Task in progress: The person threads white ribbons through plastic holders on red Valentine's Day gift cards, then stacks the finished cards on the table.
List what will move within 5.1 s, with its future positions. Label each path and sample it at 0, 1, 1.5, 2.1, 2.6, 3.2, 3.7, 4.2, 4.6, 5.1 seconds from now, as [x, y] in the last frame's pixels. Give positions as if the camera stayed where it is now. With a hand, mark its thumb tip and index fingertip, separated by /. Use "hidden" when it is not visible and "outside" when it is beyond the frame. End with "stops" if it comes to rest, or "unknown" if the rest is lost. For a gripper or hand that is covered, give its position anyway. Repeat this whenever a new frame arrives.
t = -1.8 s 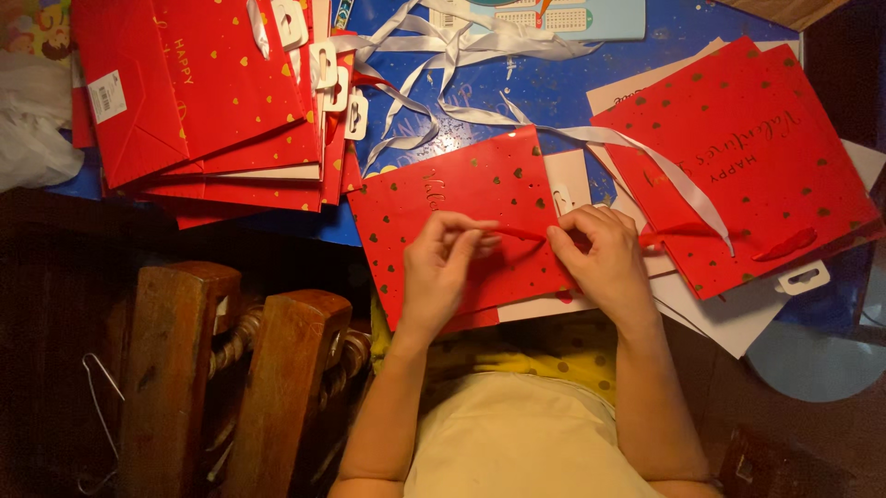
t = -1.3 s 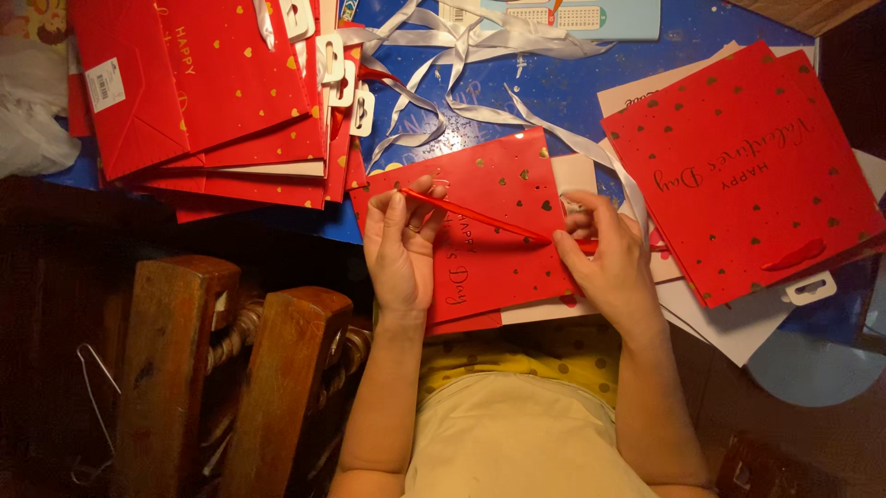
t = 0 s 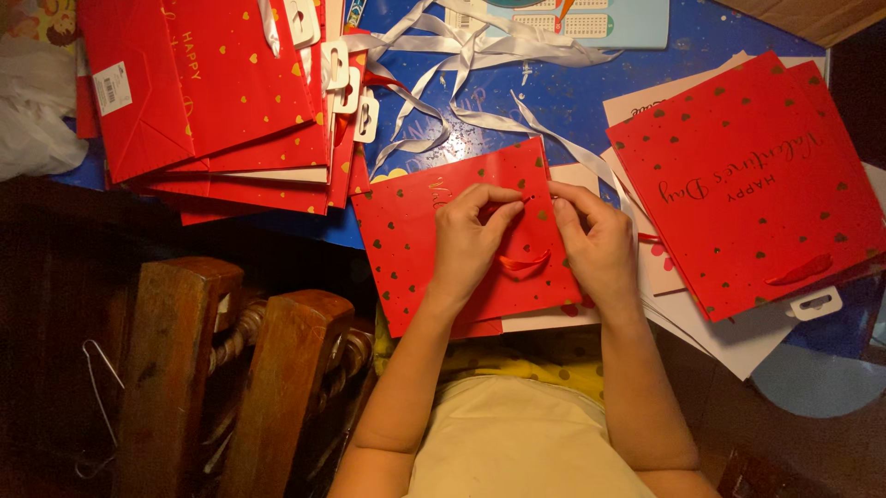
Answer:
red Valentine's gift bag with dark hearts: [464, 235] [471, 213] [458, 242] [438, 282] [477, 345] [483, 460] [516, 361] outside stops
red ribbon: [523, 263] [527, 209] [540, 230] [541, 294] [549, 402] outside outside outside stops
cream 'Packed with Love' gift bag: [573, 177] [573, 177] [573, 177] [573, 177] [573, 177] [573, 177] [573, 177] [573, 177] [510, 399] [504, 384]
white satin ribbon: [491, 122] [491, 122] [491, 122] [491, 122] [491, 122] [491, 122] [491, 122] [491, 122] [491, 122] outside
left hand: [516, 203]/[517, 193] [527, 149]/[534, 137] [521, 214]/[524, 199] [531, 350]/[503, 271] outside unknown
right hand: [559, 205]/[550, 187] [602, 121]/[594, 125] [671, 172]/[657, 164] [581, 377]/[571, 343] outside outside outside unknown

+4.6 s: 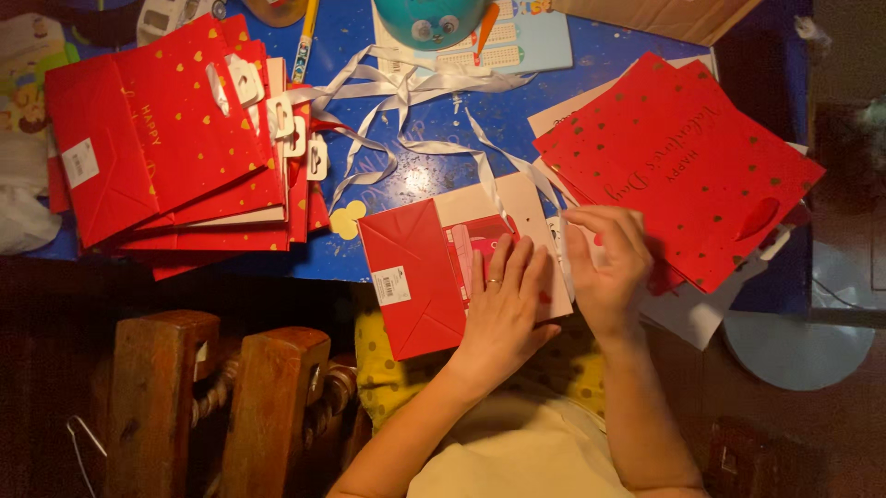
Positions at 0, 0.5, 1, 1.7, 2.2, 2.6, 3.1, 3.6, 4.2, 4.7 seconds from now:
cream 'Packed with Love' gift bag: [464, 266] [450, 260] [428, 256] stops
white satin ribbon: [478, 158] [454, 173] [460, 177] [541, 198] [468, 273] [469, 276] [453, 267] [408, 253] [456, 276] [457, 277]
left hand: [554, 328]/[542, 251] [479, 332]/[466, 267] [489, 278]/[459, 240] [451, 270]/[441, 258] [450, 284]/[446, 271] [456, 281]/[456, 269] [421, 269]/[426, 264] [328, 248]/[333, 242] [446, 221]/[451, 212] [459, 224]/[459, 217]
right hand: [569, 227]/[572, 216] [482, 221]/[477, 203] [508, 220]/[508, 202] [598, 237]/[609, 220] [466, 275]/[470, 268] [475, 278]/[477, 269] [468, 281]/[467, 260] [472, 276]/[472, 256] [503, 253]/[498, 218] [485, 221]/[479, 203]

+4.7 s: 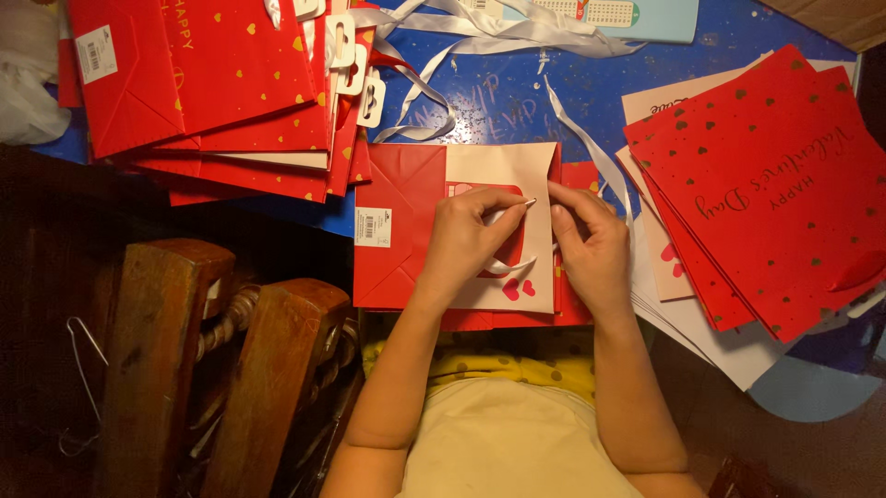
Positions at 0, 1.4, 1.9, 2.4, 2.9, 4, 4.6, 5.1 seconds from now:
cream 'Packed with Love' gift bag: [457, 227] [471, 213] [471, 219] [487, 224] [475, 279] [482, 213] [459, 220] [466, 213]
white satin ribbon: [501, 263] [554, 226] [584, 255] [542, 256] hidden hidden hidden hidden
white satin ribbon: [606, 166] [606, 166] [606, 166] [606, 166] [606, 166] [606, 166] [637, 202] [630, 198]
left hand: [521, 207]/[521, 199] [528, 218]/[535, 196] [565, 253]/[535, 201] [539, 294]/[546, 244] [489, 319]/[517, 274] [567, 295]/[567, 266] [572, 271]/[556, 211] [566, 281]/[540, 217]
right hand: [552, 210]/[550, 187] [672, 210]/[673, 202] [673, 255]/[665, 247] [558, 277]/[538, 257] [589, 300]/[572, 282] [602, 262]/[587, 257] [647, 334]/[642, 306] [653, 333]/[645, 311]

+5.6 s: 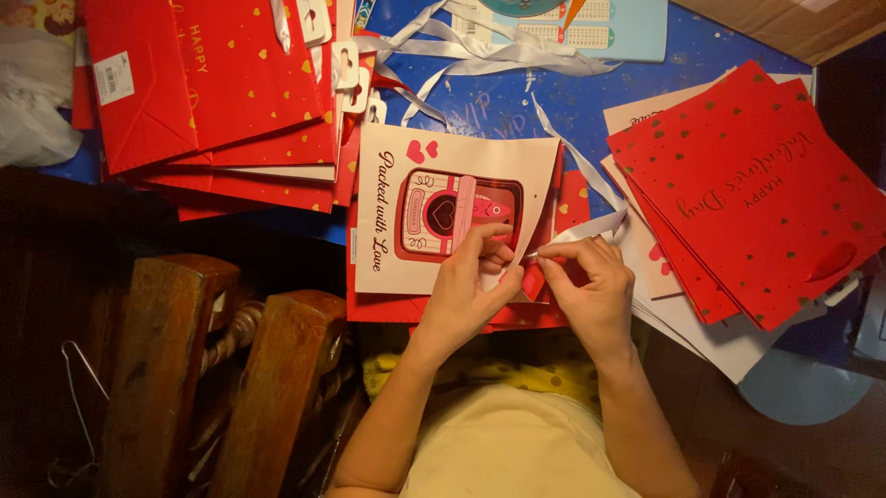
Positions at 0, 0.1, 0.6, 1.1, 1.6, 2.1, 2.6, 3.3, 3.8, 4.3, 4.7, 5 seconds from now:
white satin ribbon: [602, 221] [600, 219] [601, 219] [531, 252] [503, 238] [519, 232] [524, 269] [513, 271] [510, 270] [499, 262] [506, 240] [535, 236]
left hand: [518, 270]/[507, 228] [514, 268]/[506, 227] [516, 257]/[515, 245] [476, 238]/[478, 235] [426, 213]/[430, 205] [471, 188]/[480, 179] [531, 202]/[536, 181] [528, 208]/[519, 197] [530, 208]/[518, 192] [521, 184]/[510, 168] [505, 189]/[510, 169] [533, 214]/[529, 185]
right hand: [541, 260]/[546, 250] [542, 255]/[547, 248] [535, 263]/[540, 257] [556, 254]/[589, 201] [569, 246]/[565, 223] [534, 269]/[541, 263] [569, 238]/[572, 205] [575, 218]/[572, 189] [549, 222]/[550, 205] [545, 215]/[551, 212] [582, 206]/[580, 205] [638, 201]/[629, 197]

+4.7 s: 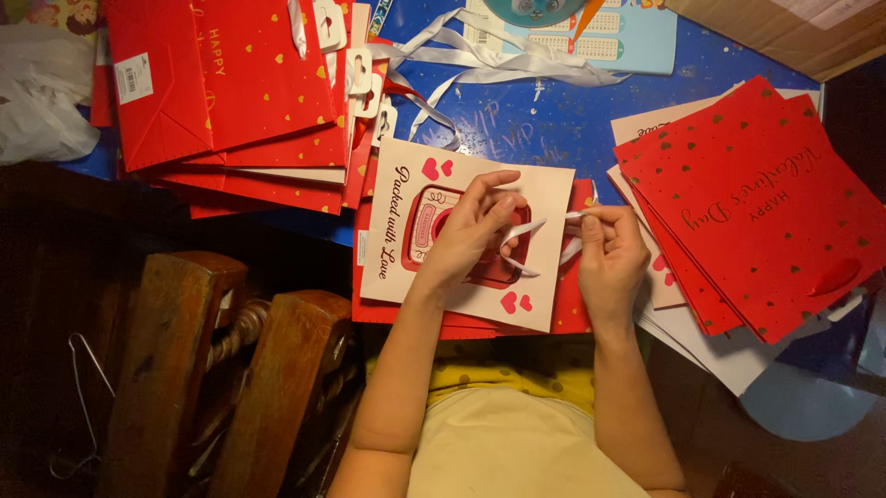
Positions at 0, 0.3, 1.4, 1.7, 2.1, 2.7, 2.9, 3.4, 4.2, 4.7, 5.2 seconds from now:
cream 'Packed with Love' gift bag: [467, 235] [466, 234] [470, 239] [475, 239] [453, 246] [650, 221] [770, 227] [741, 219] stops
white satin ribbon: [509, 249] [539, 246] [559, 242] [559, 239] [542, 246] [736, 280] [838, 307] [816, 289] stops
white satin ribbon: [447, 126] [447, 126] [447, 126] [447, 126] [447, 126] [447, 126] [447, 126] [447, 126] [405, 131] [438, 132] [534, 198]
red gift bag with gold hearts and barcode: [388, 313] [388, 313] [388, 313] [388, 313] [388, 313] [388, 313] [388, 313] [388, 313] [430, 250] [428, 249] [438, 241]
left hand: [510, 199]/[515, 179] [538, 224]/[534, 195] [529, 278]/[544, 211] [548, 287]/[562, 225] [550, 295]/[563, 232] [701, 363]/[772, 339] [747, 387]/[828, 367] [728, 379]/[783, 364] [520, 298]/[494, 258] [522, 287]/[501, 233] [491, 256]/[495, 252]
right hand: [587, 217]/[585, 216] [643, 215]/[634, 210] [606, 323]/[576, 315] [607, 335]/[614, 255] [658, 326]/[667, 240] [751, 317]/[795, 266] [844, 346]/outside [843, 368]/outside [406, 160]/[399, 148] [482, 160]/[484, 158] [650, 208]/[641, 204]

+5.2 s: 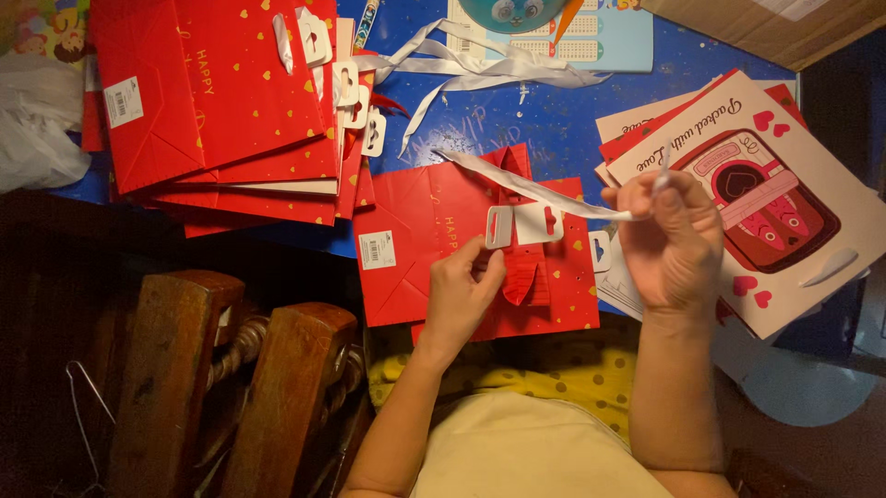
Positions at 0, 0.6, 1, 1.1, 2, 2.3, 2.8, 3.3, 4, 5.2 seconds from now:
white satin ribbon: [540, 194] [574, 252] [524, 255] [522, 255] [481, 237] [476, 229] [483, 230] [503, 260] [507, 253] [487, 239]
left hand: [500, 254]/[503, 251] [502, 254]/[504, 250] [506, 258]/[510, 247] [507, 258]/[511, 246] [430, 231]/[430, 228] [413, 218]/[417, 213] [440, 191]/[441, 179] [479, 195]/[480, 172] [500, 200]/[502, 192] [475, 184]/[501, 179]
right hand: [663, 194]/[653, 190] [579, 250]/[579, 239] [533, 253]/[536, 246] [532, 253]/[535, 247] [537, 249]/[550, 245] [538, 250]/[551, 245] [551, 258]/[530, 252] [547, 249]/[545, 224] [556, 186]/[529, 180] [538, 202]/[538, 198]

